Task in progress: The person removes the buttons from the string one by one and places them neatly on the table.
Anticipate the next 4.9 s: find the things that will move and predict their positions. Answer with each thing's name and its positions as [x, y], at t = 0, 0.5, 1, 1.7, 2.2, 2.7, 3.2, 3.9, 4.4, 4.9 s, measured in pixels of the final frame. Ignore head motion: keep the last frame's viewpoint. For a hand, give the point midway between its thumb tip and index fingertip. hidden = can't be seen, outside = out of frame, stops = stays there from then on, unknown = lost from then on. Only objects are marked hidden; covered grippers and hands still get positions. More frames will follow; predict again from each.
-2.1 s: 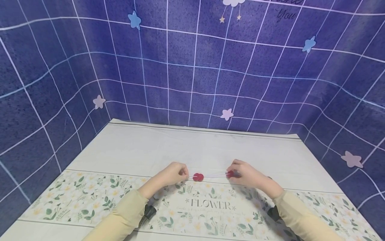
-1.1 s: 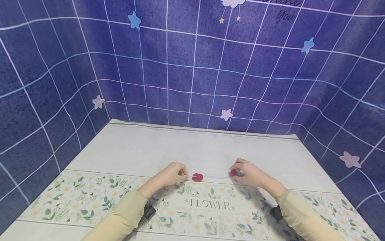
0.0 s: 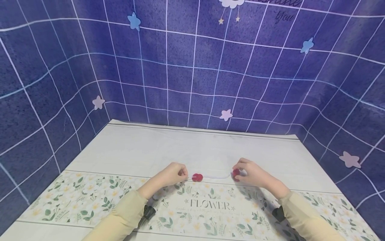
red button: [236, 172] [238, 172] [239, 171] [242, 172] [243, 172] [245, 172] [247, 172] [251, 172] [252, 172] [255, 173]
right hand: [230, 173] [232, 173] [234, 173] [236, 172] [237, 173] [239, 173] [241, 173] [245, 174] [247, 174] [249, 174]

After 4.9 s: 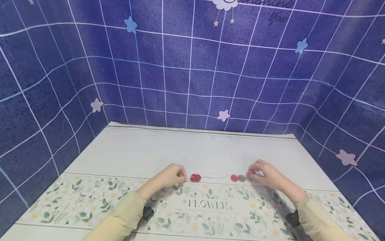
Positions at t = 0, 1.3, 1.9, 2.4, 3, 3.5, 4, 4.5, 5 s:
red button: [252, 172] [258, 173] [260, 173] [262, 174] [266, 176] [269, 176] [272, 176] stops
right hand: [246, 173] [252, 174] [256, 174] [257, 175] [261, 177] [264, 177] [266, 178] stops

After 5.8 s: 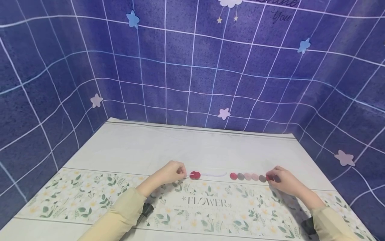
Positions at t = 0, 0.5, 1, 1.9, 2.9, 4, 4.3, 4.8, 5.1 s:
right hand: [264, 179] [262, 177] [258, 173] [245, 172] [231, 170] [220, 169] [217, 170] [211, 170] [207, 170]

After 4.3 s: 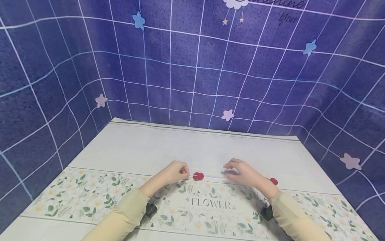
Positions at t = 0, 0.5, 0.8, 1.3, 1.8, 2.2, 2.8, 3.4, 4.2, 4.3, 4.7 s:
red button: [201, 176] [201, 176] [201, 176] [201, 176] [201, 176] [200, 175] [200, 175] [198, 176] stops
thin pale purple string: [210, 177] [210, 176] [208, 176] [205, 175] [191, 176] [191, 176] [191, 177] [190, 176] [184, 176] stops
right hand: [221, 171] [215, 171] [211, 171] [204, 173] [197, 173] [194, 175] [194, 179] [192, 179] stops

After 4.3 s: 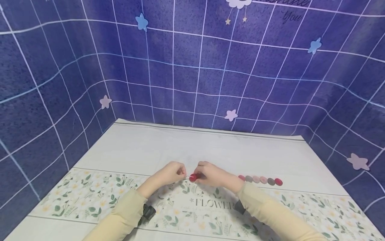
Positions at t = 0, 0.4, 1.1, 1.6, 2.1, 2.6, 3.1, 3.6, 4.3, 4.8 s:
red button: [196, 176] [198, 176] [203, 175] [206, 176] [209, 175] [212, 174] [215, 175] [217, 175] [220, 175] [222, 175]
thin pale purple string: [188, 176] [188, 176] [197, 176] [199, 176] [200, 176] [200, 176] stops
right hand: [191, 179] [193, 179] [197, 178] [200, 177] [204, 177] [206, 177] [208, 177] [210, 177] [214, 177] [216, 177]

